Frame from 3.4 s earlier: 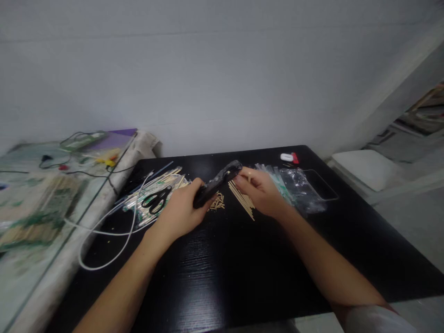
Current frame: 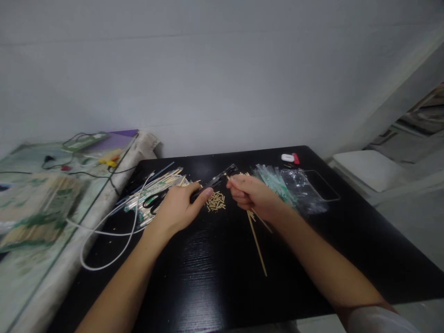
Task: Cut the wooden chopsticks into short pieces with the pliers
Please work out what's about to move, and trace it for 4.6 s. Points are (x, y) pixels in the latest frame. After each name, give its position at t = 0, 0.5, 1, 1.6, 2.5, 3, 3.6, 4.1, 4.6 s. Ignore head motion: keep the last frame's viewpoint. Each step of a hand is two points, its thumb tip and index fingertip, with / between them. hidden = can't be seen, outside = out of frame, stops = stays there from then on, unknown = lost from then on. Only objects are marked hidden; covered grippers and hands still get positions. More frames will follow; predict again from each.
black cutting pliers: (213, 183) (213, 182) (212, 183) (207, 188) (188, 191) (166, 186) (170, 201) stops
wooden chopstick: (250, 225) (248, 214) (248, 215) (247, 221) (249, 222) (243, 217) (232, 219) (224, 211) (211, 189)
wooden chopstick: (254, 211) (251, 212) (252, 208) (250, 210) (250, 211) (248, 214) (238, 209) (226, 204) (211, 186)
left hand: (211, 189)/(200, 202) (212, 190)/(202, 196) (211, 192)/(200, 198) (212, 190)/(201, 205) (200, 192)/(186, 207) (174, 189)/(158, 188) (204, 192)/(201, 191) (229, 206)/(225, 217) (216, 201)/(214, 204)
right hand: (228, 178)/(229, 188) (227, 179)/(228, 185) (227, 181)/(224, 189) (223, 182)/(224, 190) (224, 183)/(218, 182) (228, 183)/(224, 177) (235, 171)/(235, 169) (236, 170)/(232, 168) unknown

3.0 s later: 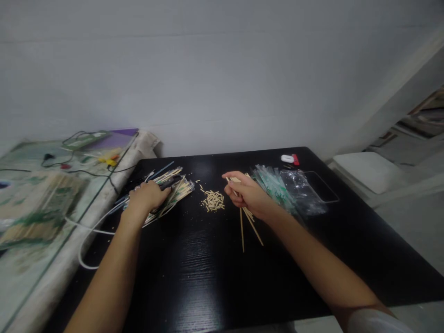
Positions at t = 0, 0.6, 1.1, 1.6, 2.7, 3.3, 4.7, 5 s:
black cutting pliers: (165, 185) (168, 201) stops
wooden chopstick: (241, 217) (231, 220) (223, 211) (210, 189) (215, 201) (215, 200) (206, 193) (207, 210)
wooden chopstick: (246, 215) (236, 210) (225, 204) (210, 186) (216, 198) (216, 198) (208, 192) (210, 209)
wooden chopstick: hidden hidden hidden hidden hidden (237, 198) (239, 177) (218, 197)
left hand: (173, 189)/(158, 187) (203, 192)/(200, 191) (227, 206)/(223, 217) (215, 201)/(213, 204) (215, 210)/(214, 215) (216, 207)/(214, 212) (202, 200)/(198, 209) (205, 209)/(203, 218)
right hand: (227, 183)/(224, 177) (234, 171)/(234, 169) (235, 170)/(231, 168) unknown

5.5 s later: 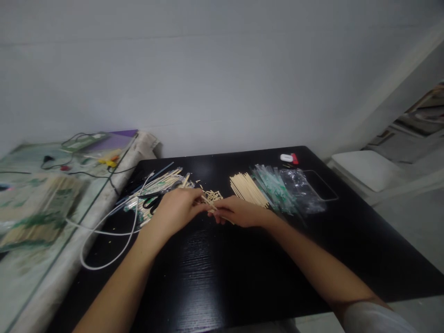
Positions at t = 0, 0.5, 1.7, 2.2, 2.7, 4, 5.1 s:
wooden chopstick: (211, 205) (210, 197) (213, 205) (192, 224) (189, 240) stops
left hand: (208, 205)/(204, 201) (211, 193)/(210, 196) (216, 200)/(214, 205) (196, 201)/(193, 189) (209, 203)/(211, 200) (217, 204)/(215, 204) (214, 204)/(213, 206)
right hand: (214, 212)/(212, 220) (209, 207)/(209, 210) (211, 209)/(209, 212) (210, 208)/(210, 213) (211, 210)/(210, 214) (213, 218)/(210, 223) (210, 211)/(209, 214)

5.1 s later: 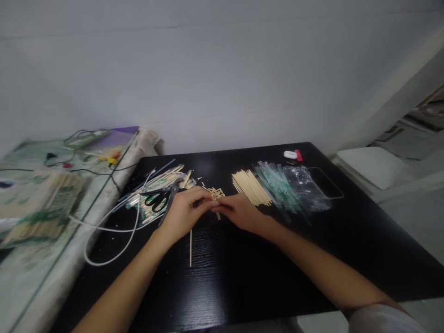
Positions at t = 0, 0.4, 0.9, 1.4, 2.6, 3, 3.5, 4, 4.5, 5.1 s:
black cutting pliers: (170, 199) (170, 199) (170, 199) (170, 199) (170, 195) (166, 191) (194, 206) (198, 207) stops
left hand: (216, 202)/(215, 203) (217, 202)/(214, 204) (219, 201)/(216, 202) (213, 202)/(215, 202) (168, 206)/(156, 195) (161, 201)/(151, 194) (174, 222)/(179, 197) (178, 225)/(184, 206) (180, 229)/(183, 206) (176, 229)/(182, 216)

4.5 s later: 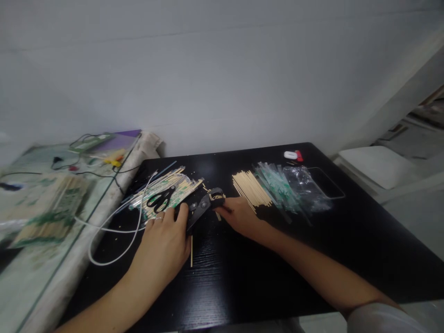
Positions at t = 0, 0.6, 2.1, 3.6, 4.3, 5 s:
black cutting pliers: (199, 208) (200, 210) (188, 185) (205, 186) (203, 188) (201, 193)
wooden chopstick: (218, 214) (218, 214) (239, 214) (233, 222) stops
wooden chopstick: (219, 215) (220, 215) (203, 175) (220, 183) (230, 206) (237, 222)
left hand: (181, 229)/(184, 207) (177, 230)/(183, 217) (171, 195)/(176, 184) (210, 193)/(198, 198) (207, 192)/(200, 201) (206, 190)/(189, 209)
right hand: (213, 207)/(216, 212) (213, 208)/(214, 212) (225, 200)/(227, 202) (221, 186)/(224, 198) (219, 190)/(218, 189) (223, 195)/(218, 176)

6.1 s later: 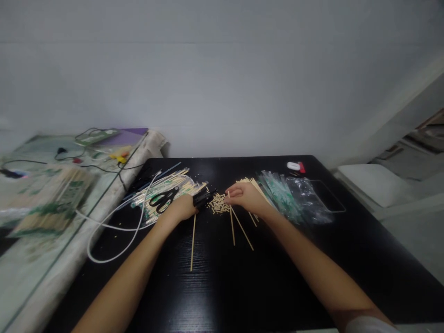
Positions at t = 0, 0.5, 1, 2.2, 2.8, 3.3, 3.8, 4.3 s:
black cutting pliers: (203, 198) (202, 176) (218, 191) (207, 193) (205, 196) (196, 195) (203, 205) (205, 205)
wooden chopstick: (193, 239) (208, 217) (218, 213) (219, 215) stops
wooden chopstick: (232, 220) (220, 219) (219, 214) (219, 215) stops
left hand: (197, 212)/(196, 210) (204, 190)/(202, 192) (213, 199)/(214, 193) (216, 204)/(212, 198) (216, 205)/(213, 205) (199, 203)/(201, 195) (188, 217)/(197, 194) (195, 218)/(197, 196)
right hand: (223, 203)/(226, 194) (212, 205)/(213, 202) (215, 204)/(212, 202) (215, 215)/(212, 219) (213, 213)/(210, 219) stops

